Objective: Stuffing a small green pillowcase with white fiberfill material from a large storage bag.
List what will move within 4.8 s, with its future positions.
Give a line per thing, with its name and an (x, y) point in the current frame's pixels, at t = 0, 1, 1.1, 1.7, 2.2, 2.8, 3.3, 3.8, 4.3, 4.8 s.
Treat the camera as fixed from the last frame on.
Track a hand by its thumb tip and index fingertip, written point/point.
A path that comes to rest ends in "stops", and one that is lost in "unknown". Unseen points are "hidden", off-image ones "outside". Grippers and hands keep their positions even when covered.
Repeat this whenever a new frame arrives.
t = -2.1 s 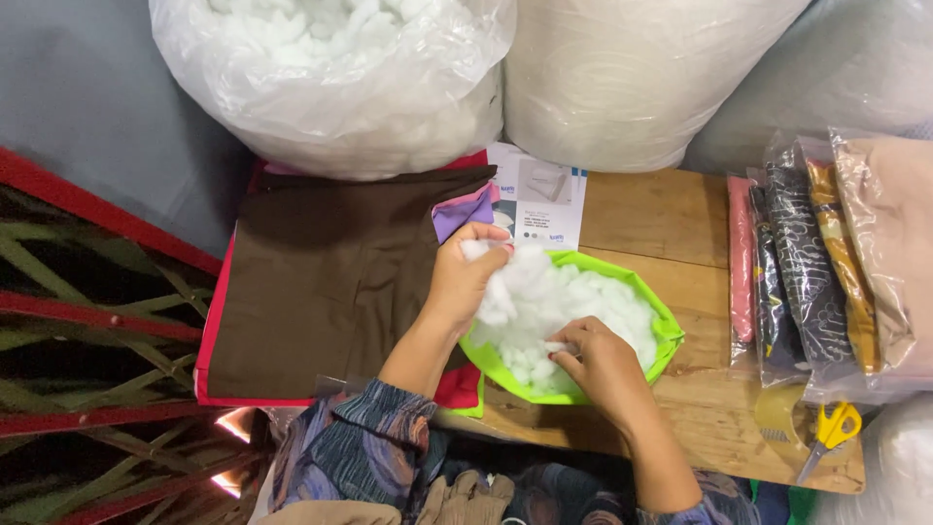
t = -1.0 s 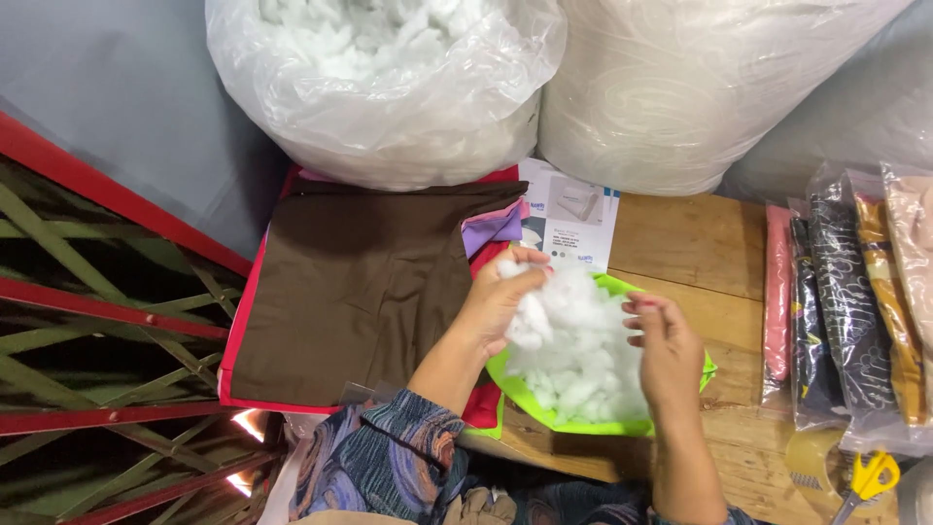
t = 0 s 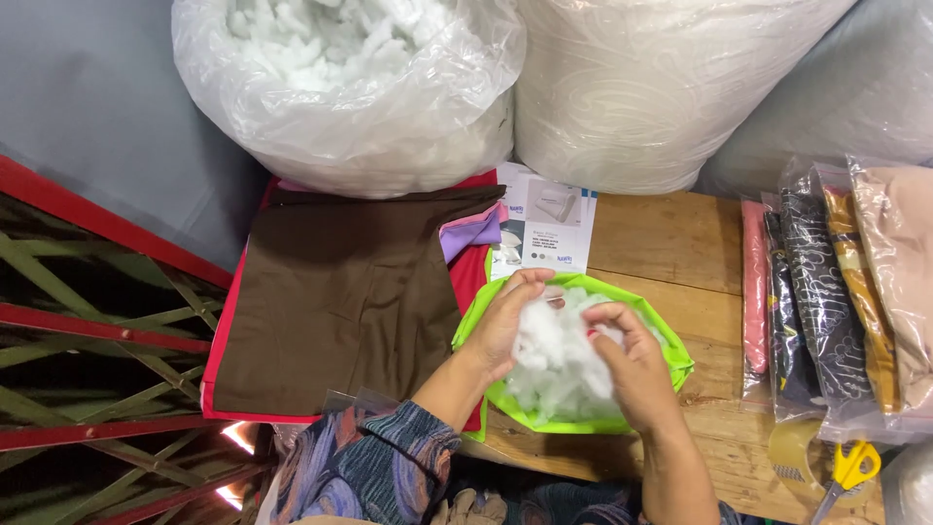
white fiberfill clump: (561, 335) (585, 326) (600, 323) (598, 327) (595, 328) (610, 329) (694, 331) (697, 332) (614, 339) (600, 342)
left hand: (539, 287)/(549, 275) (559, 347)/(565, 267) (548, 344)/(557, 268) (571, 337)/(576, 302) (576, 328)/(572, 297) (580, 344)/(580, 295) (527, 306)/(535, 299) (487, 308)/(507, 304) (571, 390)/(564, 348) (513, 339)/(512, 345)
right hand: (595, 330)/(591, 313) (589, 329)/(593, 315) (603, 321)/(606, 306) (607, 324)/(616, 298) (588, 330)/(599, 321) (595, 326)/(607, 321) (659, 312)/(675, 304) (687, 323)/(684, 323) (614, 341)/(628, 332) (577, 346)/(590, 323)

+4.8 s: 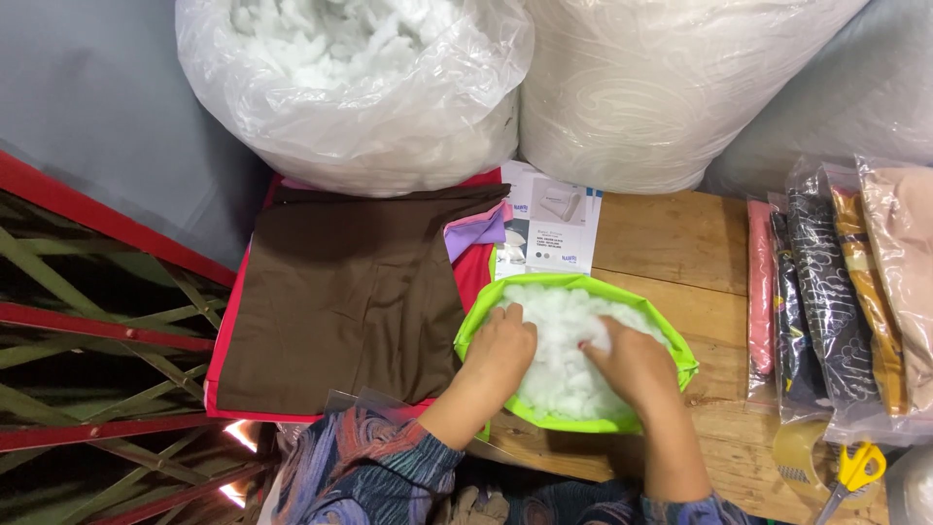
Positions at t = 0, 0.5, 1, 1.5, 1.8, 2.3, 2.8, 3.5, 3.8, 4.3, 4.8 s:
white fiberfill clump: (606, 341) (659, 334) (600, 347) (628, 354) (673, 348) (594, 324) (592, 322) (591, 332) (590, 332) (600, 330) (712, 329)
left hand: (518, 338)/(517, 344) (565, 349)/(556, 328) (555, 387)/(545, 326) (575, 391)/(582, 326) (573, 378)/(574, 332) (608, 345)/(593, 333) (581, 317)/(570, 326) (582, 331)/(578, 322) (585, 335)/(575, 323) (579, 331)/(570, 324) (536, 296)/(529, 288)
right hand: (583, 345)/(596, 322) (622, 327)/(641, 313) (579, 358)/(588, 327) (615, 367)/(632, 334) (654, 340)/(652, 328) (603, 320)/(580, 323) (628, 314)/(613, 296) (598, 324)/(597, 323) (597, 325)/(597, 325) (622, 321)/(625, 322) (717, 305)/(718, 291)

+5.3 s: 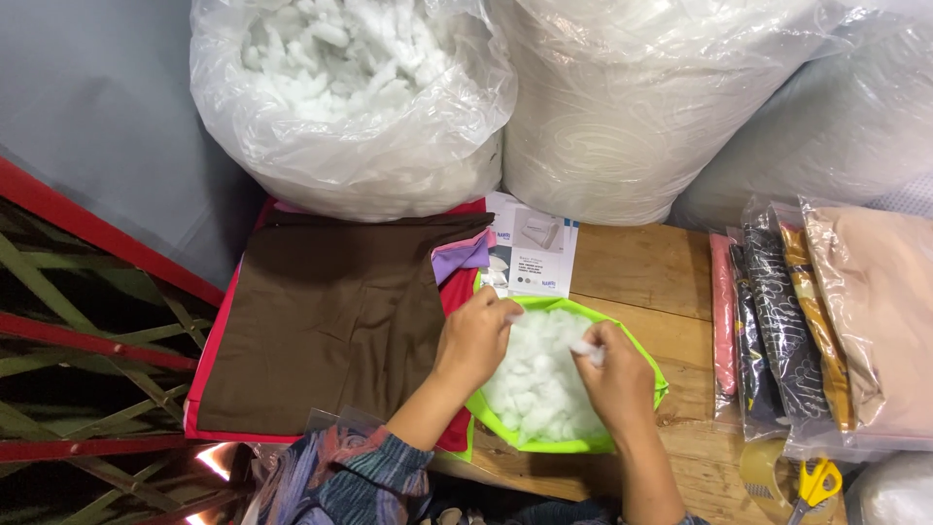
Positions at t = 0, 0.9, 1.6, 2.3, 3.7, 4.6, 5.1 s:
white fiberfill clump: (586, 351) (554, 369) (558, 373) (576, 373) (568, 338) (589, 345) (540, 365)
left hand: (505, 321)/(517, 311) (501, 361)/(494, 337) (546, 406)/(549, 354) (580, 385)/(571, 336) (541, 317)/(548, 326) (536, 347)/(541, 319) (514, 395)/(524, 379)
right hand: (577, 353)/(588, 348) (573, 378)/(556, 354) (581, 370)/(581, 333) (606, 339)/(592, 305) (593, 341)/(600, 308) (580, 339)/(586, 333) (538, 352)/(528, 320)

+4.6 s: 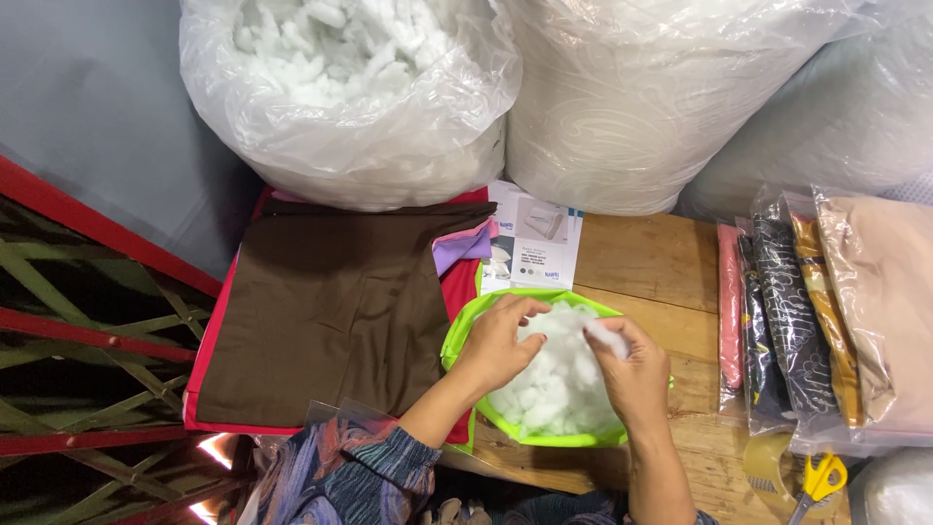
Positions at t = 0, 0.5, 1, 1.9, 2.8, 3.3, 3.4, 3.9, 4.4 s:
white fiberfill clump: (595, 340) (544, 359) (582, 337) (568, 331) (563, 337) (577, 331) (579, 330) (561, 353) (554, 353)
left hand: (540, 341)/(547, 313) (518, 388)/(528, 372) (568, 345)/(558, 325) (561, 350)/(550, 344) (576, 364)/(574, 321) (548, 323)/(546, 325) (547, 322)/(544, 323) (525, 302)/(517, 310) (521, 302)/(520, 304)
right hand: (586, 333)/(592, 328) (543, 346)/(533, 313) (602, 337)/(593, 304) (591, 336)/(592, 300) (581, 336)/(596, 332) (615, 329)/(624, 318) (630, 325)/(641, 316) (733, 325)/(753, 323) (598, 353)/(596, 343)

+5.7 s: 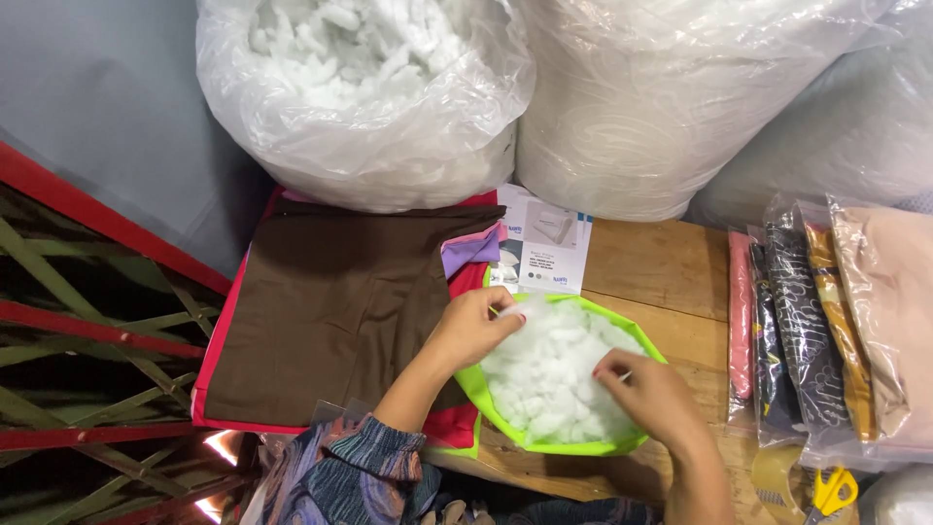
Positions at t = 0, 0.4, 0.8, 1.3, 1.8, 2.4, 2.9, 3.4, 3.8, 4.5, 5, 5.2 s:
left hand: (521, 319)/(504, 323) (538, 343)/(540, 339) (539, 360)/(546, 356) (528, 392)/(528, 365) (546, 419)/(549, 341) (533, 402)/(542, 343) (550, 362)/(532, 327) (557, 423)/(574, 338) (550, 403)/(568, 339) (546, 442)/(560, 339) (537, 421)/(561, 335) (543, 430)/(563, 339)
right hand: (600, 374)/(595, 382) (554, 347)/(550, 323) (558, 332)/(549, 321) (543, 342)/(537, 322) (547, 402)/(553, 340) (539, 403)/(551, 346) (577, 389)/(582, 338) (560, 418)/(576, 340) (561, 404)/(576, 338) (545, 431)/(568, 341) (543, 423)/(568, 342) (556, 429)/(567, 345)

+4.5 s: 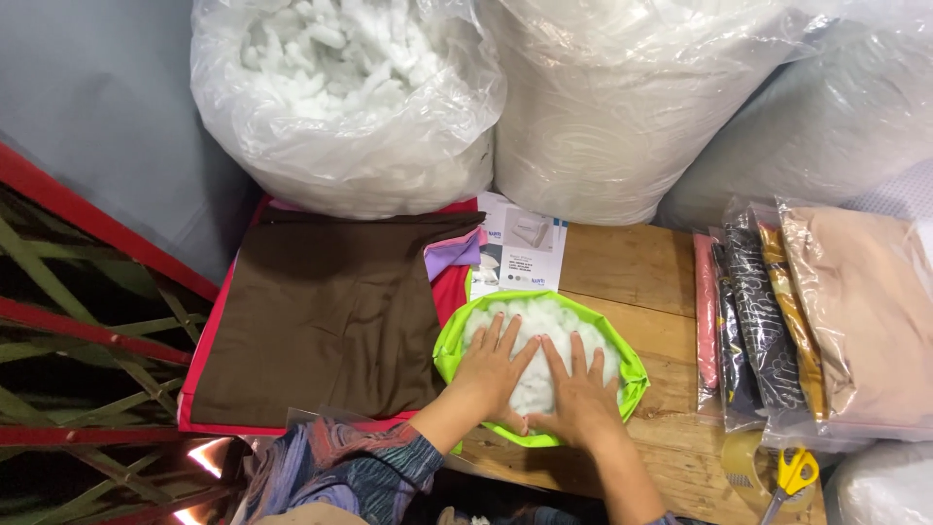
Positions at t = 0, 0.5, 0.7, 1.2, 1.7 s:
left hand: (527, 433)/(538, 335) (518, 414)/(539, 332) (523, 421)/(541, 336) (533, 394)/(537, 318) (542, 393)/(537, 324)
right hand: (525, 423)/(545, 337) (524, 417)/(547, 339) (536, 421)/(545, 342) (530, 383)/(549, 316) (543, 390)/(554, 324)

